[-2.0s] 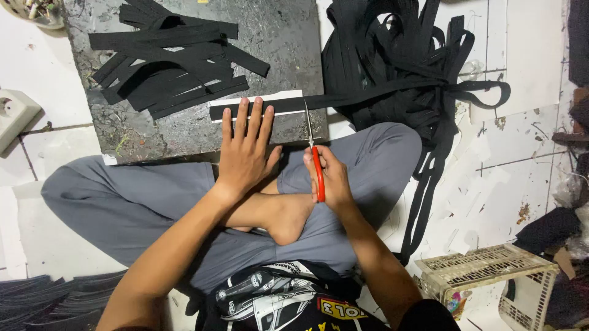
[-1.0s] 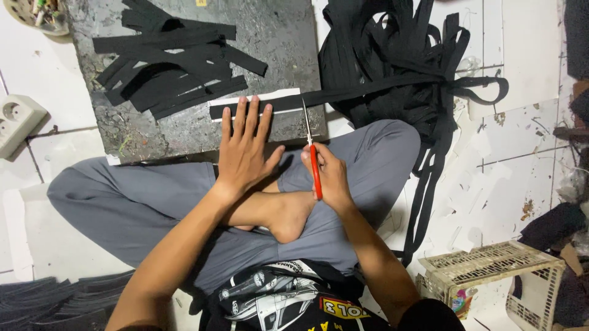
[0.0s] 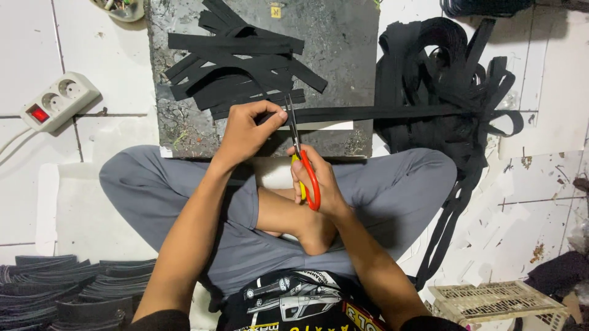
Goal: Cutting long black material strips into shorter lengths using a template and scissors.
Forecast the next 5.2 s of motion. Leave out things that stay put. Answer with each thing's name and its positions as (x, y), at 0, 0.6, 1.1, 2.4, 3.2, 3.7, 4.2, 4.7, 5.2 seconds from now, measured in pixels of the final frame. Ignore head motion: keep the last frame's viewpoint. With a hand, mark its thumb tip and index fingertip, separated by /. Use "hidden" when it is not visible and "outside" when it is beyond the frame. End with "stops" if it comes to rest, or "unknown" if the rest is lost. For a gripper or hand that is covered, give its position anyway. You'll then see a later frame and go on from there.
scissors with red and yellow handles: (300, 156) (298, 153) (304, 154) (346, 62) stops
long black strip: (354, 113) (348, 111) (353, 106) (353, 106) (353, 106) (378, 113) (409, 130) (404, 127) (397, 126)
pile of short black strips: (239, 63) (239, 63) (239, 63) (251, 43) (238, 18) (243, 29) stops
left hand: (283, 115)/(281, 114) (281, 114)/(279, 112) (266, 98)/(264, 100) (264, 59)/(263, 18) (218, 41)/(218, 19) (300, 146)/(308, 122) (306, 155)/(303, 120) (334, 162)/(328, 120) (333, 162)/(329, 120)
right hand: (295, 162)/(288, 155) (289, 158)/(286, 155) (295, 161)/(295, 151) (268, 74)/(266, 24) (276, 44)/(261, 17) (323, 139)/(330, 113) (333, 148)/(341, 121) (338, 145)/(348, 119) (339, 145)/(353, 118)

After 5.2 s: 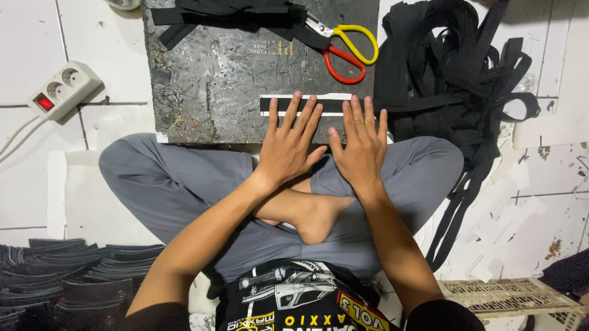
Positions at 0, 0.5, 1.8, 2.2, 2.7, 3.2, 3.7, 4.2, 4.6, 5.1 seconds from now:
scissors with red and yellow handles: (338, 40) (338, 40) (338, 40) (338, 40) (338, 40) (360, 63) (360, 164) (357, 157) stops
long black strip: (377, 105) (383, 109) (390, 110) (385, 107) (422, 104) (436, 106) (404, 106) (398, 109) stops
left hand: (325, 149)/(319, 104) (323, 149)/(321, 105) (338, 143)/(339, 99) (334, 146)/(337, 99) (334, 149)/(343, 99) (333, 148)/(344, 101) (332, 150)/(345, 101) (330, 149)/(343, 101) stops
right hand: (332, 131)/(346, 102) (336, 128)/(348, 103) (336, 128)/(345, 103) (343, 126)/(349, 101) (366, 60)/(370, 39) (356, 91)/(354, 56) (348, 163)/(346, 172) (345, 152)/(346, 171) (343, 151)/(345, 172) (343, 151)/(349, 176)

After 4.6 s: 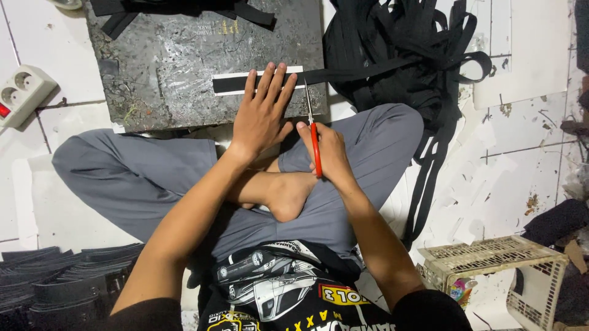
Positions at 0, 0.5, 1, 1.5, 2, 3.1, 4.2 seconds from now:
scissors with red and yellow handles: (313, 127) (313, 127) (291, 129) (248, 116) (238, 111) (238, 111) (265, 51)
long black strip: (344, 74) (345, 74) (322, 67) (281, 61) (275, 62) (278, 64) (251, 87)
short black strip: hidden hidden hidden hidden hidden (177, 84) outside
left hand: (291, 124)/(293, 74) (289, 125)/(291, 73) (259, 63)/(257, 59) (217, 69)/(218, 72) (213, 71)/(213, 72) (213, 71)/(213, 74) (182, 15)/outside
right hand: (300, 122)/(307, 145) (300, 122)/(311, 147) (276, 130)/(280, 134) (233, 115)/(232, 123) (220, 105)/(229, 124) (223, 103)/(226, 123) (264, 67)/(269, 41)

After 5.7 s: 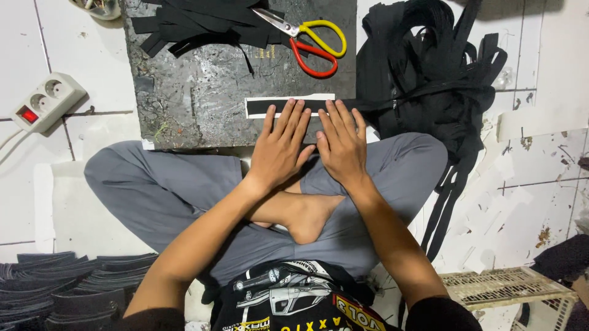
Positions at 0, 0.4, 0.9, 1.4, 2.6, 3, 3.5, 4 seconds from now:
scissors with red and yellow handles: (302, 38) (302, 38) (302, 38) (302, 38) (302, 38) (309, 35) (351, 151) (342, 156)
long black strip: (361, 105) (364, 106) (365, 107) (364, 105) (388, 100) (350, 107) (370, 101) (369, 103)
left hand: (313, 148)/(306, 109) (311, 149)/(303, 110) (308, 148)/(302, 111) (308, 148)/(301, 110) (327, 149)/(326, 102) (328, 152)/(333, 106) (323, 146)/(328, 101) (321, 145)/(328, 101)
right hand: (320, 133)/(321, 112) (327, 133)/(333, 111) (325, 133)/(330, 111) (325, 132)/(331, 110) (341, 79)/(339, 66) (321, 58)/(321, 13) (336, 154)/(340, 151) (331, 158)/(335, 163)

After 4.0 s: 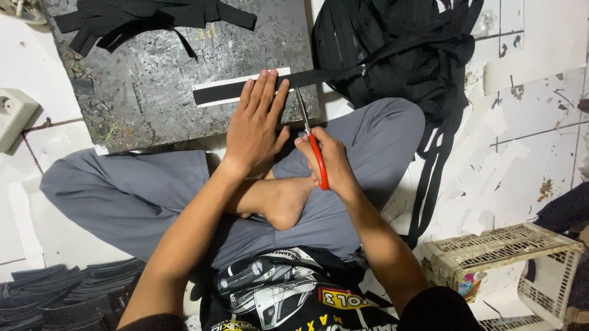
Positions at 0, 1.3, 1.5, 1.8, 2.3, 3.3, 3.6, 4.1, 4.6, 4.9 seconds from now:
scissors with red and yellow handles: (310, 136) (304, 135) (305, 135) (295, 134) (242, 128) (229, 115) (232, 117) (230, 118) (234, 124) (251, 123)
long black strip: (329, 74) (325, 81) (321, 82) (276, 77) (161, 46) (103, 47) (113, 45) (116, 44) stops
short black strip: hidden hidden hidden hidden hidden hidden hidden hidden (195, 94) (167, 79)
left hand: (287, 127)/(284, 79) (288, 130)/(283, 81) (287, 128)/(280, 78) (256, 89)/(248, 53) (194, 68)/(193, 72) (189, 76)/(192, 76) (192, 78)/(195, 80) (196, 86)/(198, 86) (195, 84)/(198, 84) (162, 64)/(166, 67)
right hand: (298, 139)/(304, 145) (293, 135)/(304, 146) (293, 138)/(301, 146) (279, 137)/(286, 139) (222, 131)/(228, 138) (200, 115)/(212, 123) (205, 117)/(219, 121) (200, 113)/(219, 133) (204, 121)/(226, 134) (224, 125)/(234, 131)

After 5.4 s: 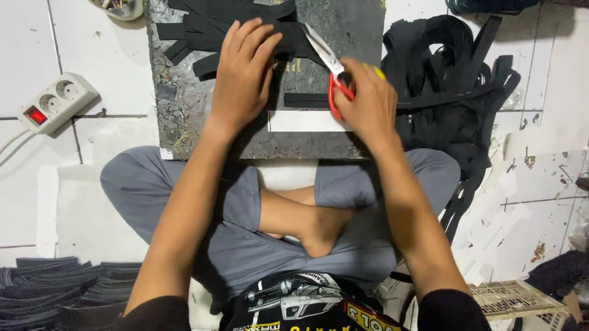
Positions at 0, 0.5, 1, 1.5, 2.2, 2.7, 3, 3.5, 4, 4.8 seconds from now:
scissors with red and yellow handles: (339, 74) (335, 50) (335, 50) (335, 50) (335, 50) (335, 50) (335, 50) (335, 50) (361, 57) (359, 170)
long black strip: (322, 100) (342, 102) (372, 117) (376, 135) (364, 132) (367, 133) (383, 133) (385, 133) (387, 132) (419, 134)
short black strip: (230, 61) (243, 58) stops
left hand: (273, 62)/(276, 35) (295, 114)/(296, 96) (296, 117)/(298, 98) (318, 149)/(321, 120) (328, 162)/(330, 125) stops
right hand: (338, 87)/(345, 63) (354, 101)/(348, 94) (362, 107)/(363, 103) (340, 126)/(342, 121) (346, 124)/(349, 121) (348, 126)/(349, 121) (365, 126)/(364, 120) (374, 76)/(375, 61) (358, 82)/(368, 46) (351, 173)/(350, 183)

